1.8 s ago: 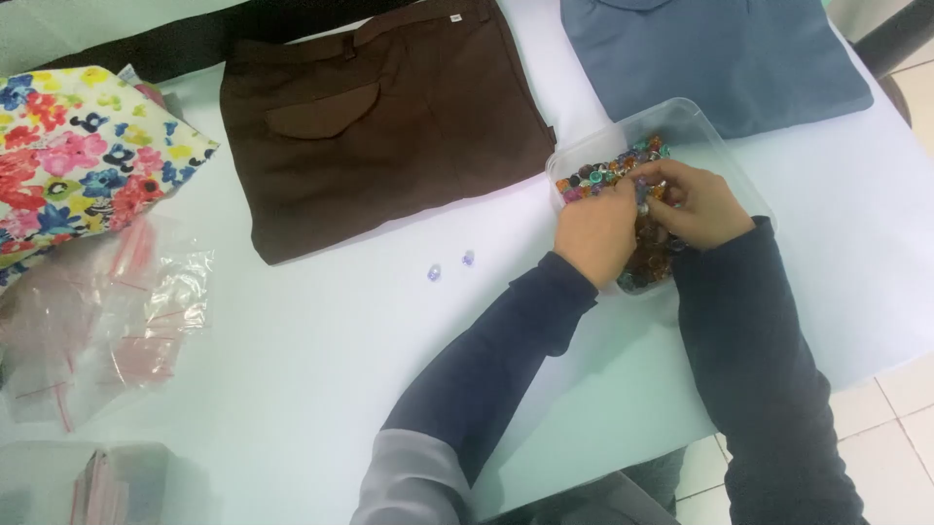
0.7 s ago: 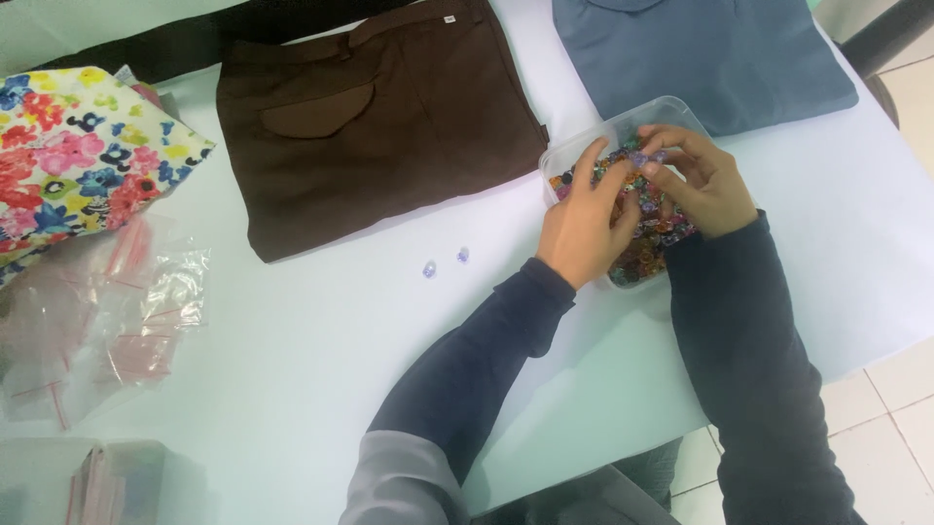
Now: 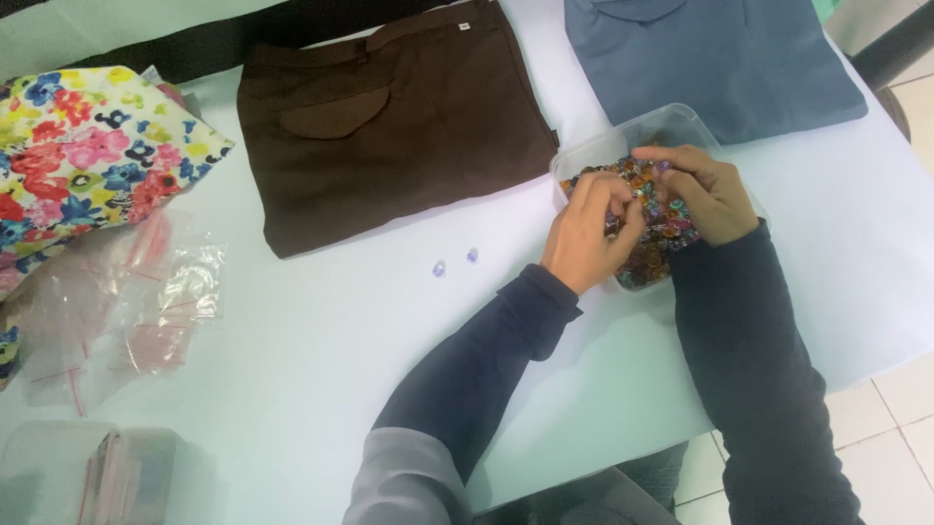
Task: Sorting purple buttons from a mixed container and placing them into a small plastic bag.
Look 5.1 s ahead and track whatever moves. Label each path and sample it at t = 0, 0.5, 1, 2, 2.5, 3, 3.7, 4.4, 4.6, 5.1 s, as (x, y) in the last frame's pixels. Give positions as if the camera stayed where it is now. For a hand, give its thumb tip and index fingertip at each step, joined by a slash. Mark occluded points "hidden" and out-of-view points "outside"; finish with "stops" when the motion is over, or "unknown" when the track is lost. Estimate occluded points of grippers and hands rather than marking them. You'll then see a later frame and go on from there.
purple button: (439, 268) (439, 268) (430, 267) (414, 266) stops
purple button: (661, 168) (607, 213) (473, 276) (472, 255) (479, 249) stops
left hand: (634, 206)/(627, 200) (603, 216)/(610, 201) (467, 280)/(469, 273) (419, 280)/(421, 259) (419, 276)/(422, 261) (424, 281)/(418, 260) (623, 308)/(617, 271) (641, 229)/(637, 221) (630, 206)/(620, 219) (641, 239)/(635, 218)
right hand: (667, 171)/(644, 155) (612, 215)/(607, 191) (488, 305)/(480, 275) (458, 267)/(450, 241) (473, 258)/(469, 246) (470, 260)/(467, 233) (629, 208)/(635, 200) (652, 208)/(639, 184) (632, 244)/(627, 187) (630, 222)/(624, 186)

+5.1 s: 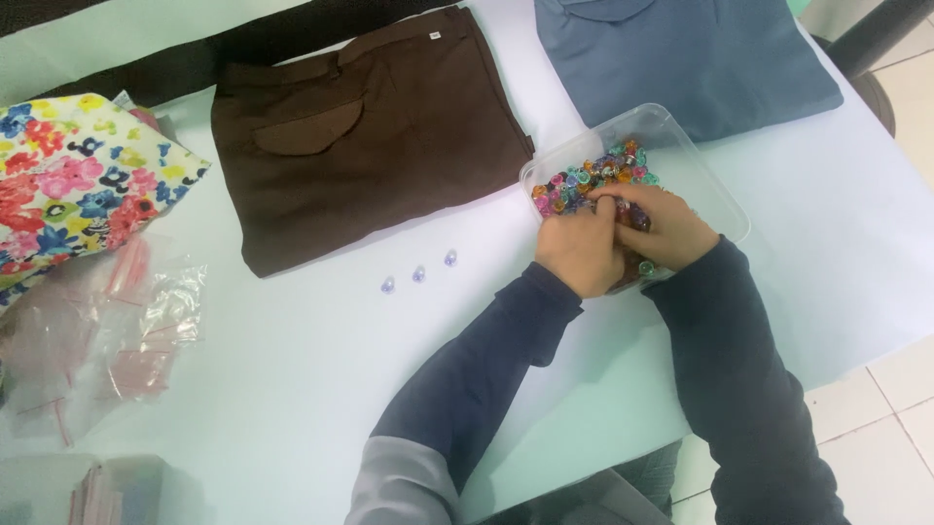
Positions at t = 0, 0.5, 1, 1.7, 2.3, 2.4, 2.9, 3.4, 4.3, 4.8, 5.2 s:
purple button: hidden hidden hidden hidden hidden hidden hidden hidden (614, 202) (559, 242) (420, 303)
left hand: (613, 243)/(606, 222) (618, 237)/(610, 211) (613, 235)/(620, 192) (632, 224)/(611, 221) (625, 227)/(615, 220) (623, 226)/(614, 217) (627, 223)/(616, 214) (621, 213)/(606, 206) (614, 217)/(607, 218) (570, 250)/(557, 250) (439, 307)/(427, 312)
right hand: (600, 227)/(592, 191) (616, 206)/(610, 169) (631, 183)/(620, 160) (630, 187)/(615, 167) (630, 187)/(604, 167) (635, 182)/(609, 164) (635, 188)/(604, 170) (621, 191)/(614, 172) (622, 195)/(616, 171) (566, 242)/(566, 235) (424, 300)/(418, 287)

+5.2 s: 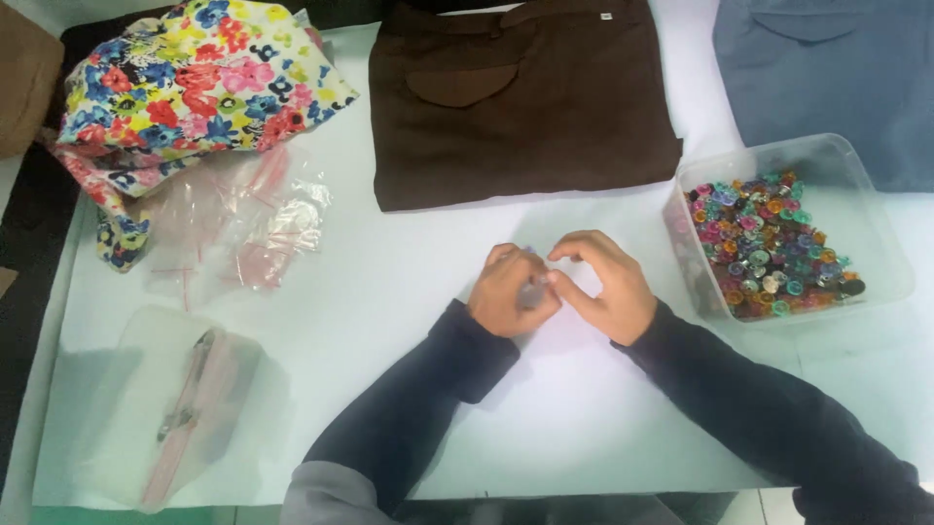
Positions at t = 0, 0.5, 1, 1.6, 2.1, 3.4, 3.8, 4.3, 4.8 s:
purple button: (541, 276) (476, 253) stops
left hand: (555, 286)/(543, 287) (481, 261)/(474, 251) (477, 261)/(469, 254) (477, 263)/(470, 253) (478, 262)/(472, 248) (477, 258)/(475, 247) (501, 276)/(504, 252) (677, 323)/(686, 299) (766, 230)/(744, 229)
right hand: (549, 274)/(549, 260) (498, 266)/(506, 245) (501, 260)/(507, 245) (537, 252)/(532, 245) (542, 256)/(537, 237) (577, 252)/(567, 239) (578, 280)/(575, 254) (782, 243)/(765, 230) (776, 231)/(774, 216)

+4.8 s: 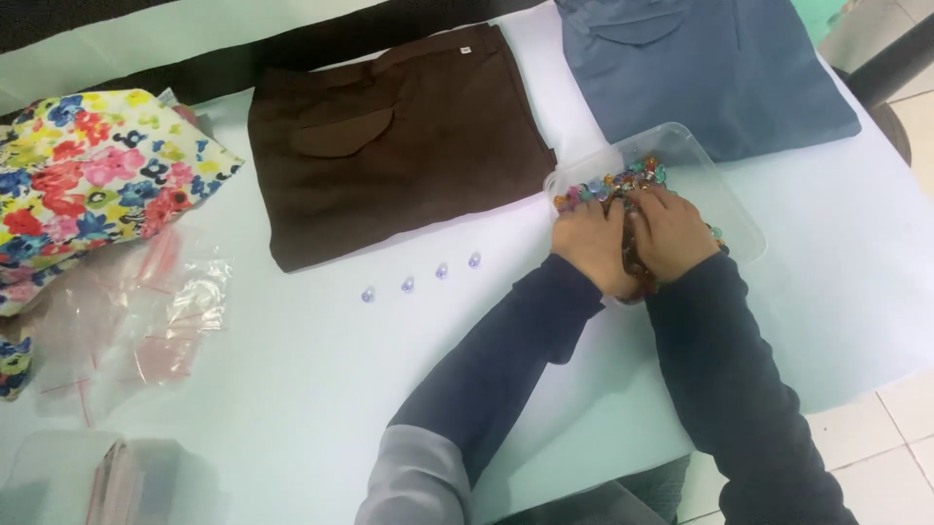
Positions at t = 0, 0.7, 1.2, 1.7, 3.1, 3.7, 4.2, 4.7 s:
purple button: hidden hidden (639, 204) (637, 212) (531, 268) (332, 299) (337, 299) (345, 299)
left hand: (620, 215)/(605, 217) (610, 246)/(605, 228) (619, 231)/(611, 220) (623, 234)/(615, 216) (539, 273)/(529, 271) (340, 305)/(330, 299) (340, 306)/(339, 295) (343, 307)/(344, 296)
right hand: (632, 213)/(629, 199) (639, 234)/(631, 194) (643, 207)/(634, 187) (652, 208)/(636, 209) (540, 273)/(530, 265) (379, 311)/(375, 296) (358, 297)/(364, 287) (367, 299)/(365, 282)

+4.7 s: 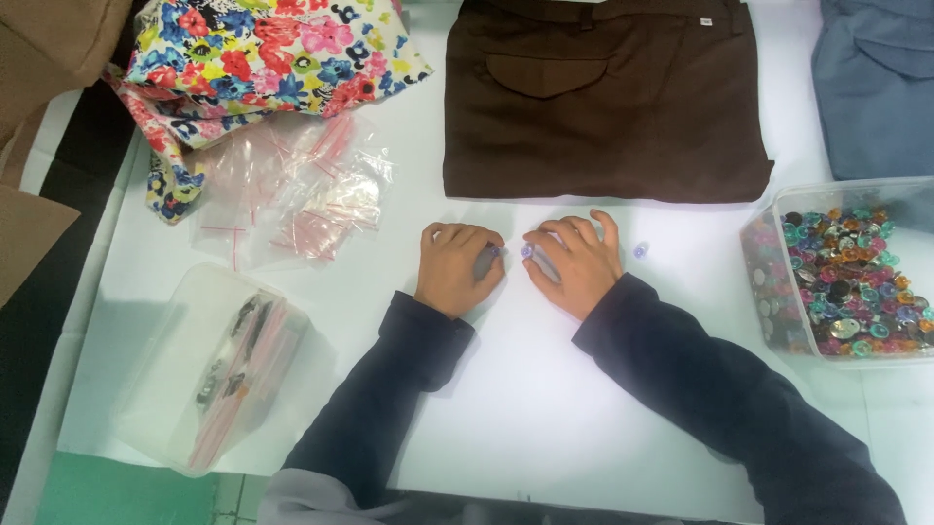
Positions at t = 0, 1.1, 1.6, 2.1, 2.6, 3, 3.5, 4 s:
left hand: (497, 259)/(500, 248) (494, 258)/(498, 240) (527, 265)/(520, 241) (525, 255)/(518, 245) (502, 259)/(501, 235) (493, 254)/(495, 238) (499, 257)/(498, 243) (520, 280)/(518, 253)
right hand: (526, 260)/(528, 242) (570, 258)/(576, 251) (598, 258)/(604, 241) (605, 259)/(610, 248) (628, 261)/(634, 240) (645, 261)/(649, 246) (644, 263)/(647, 244) (645, 284)/(674, 240)

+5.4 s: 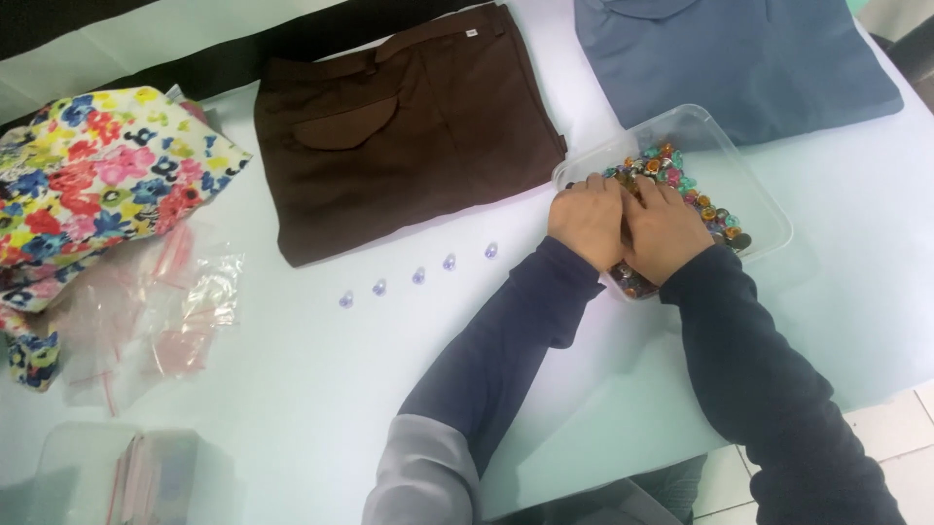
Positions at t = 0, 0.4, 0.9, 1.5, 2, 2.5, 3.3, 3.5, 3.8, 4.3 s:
purple button: hidden hidden hidden hidden (661, 179) (639, 193) (627, 192) (620, 220) (569, 267) (499, 291)
left hand: (611, 227)/(609, 206) (606, 232)/(606, 222) (620, 206)/(623, 191) (630, 199)/(631, 164) (630, 207)/(633, 162) (638, 196)/(631, 189) (622, 200)/(624, 185) (616, 225)/(614, 222) (574, 278)/(571, 273) (498, 305)/(500, 297)
right hand: (621, 248)/(619, 192) (631, 236)/(633, 208) (648, 202)/(644, 177) (660, 184)/(647, 174) (656, 188)/(653, 171) (649, 214)/(646, 203) (635, 187)/(639, 170) (625, 214)/(619, 211) (571, 264)/(561, 247) (505, 308)/(495, 283)

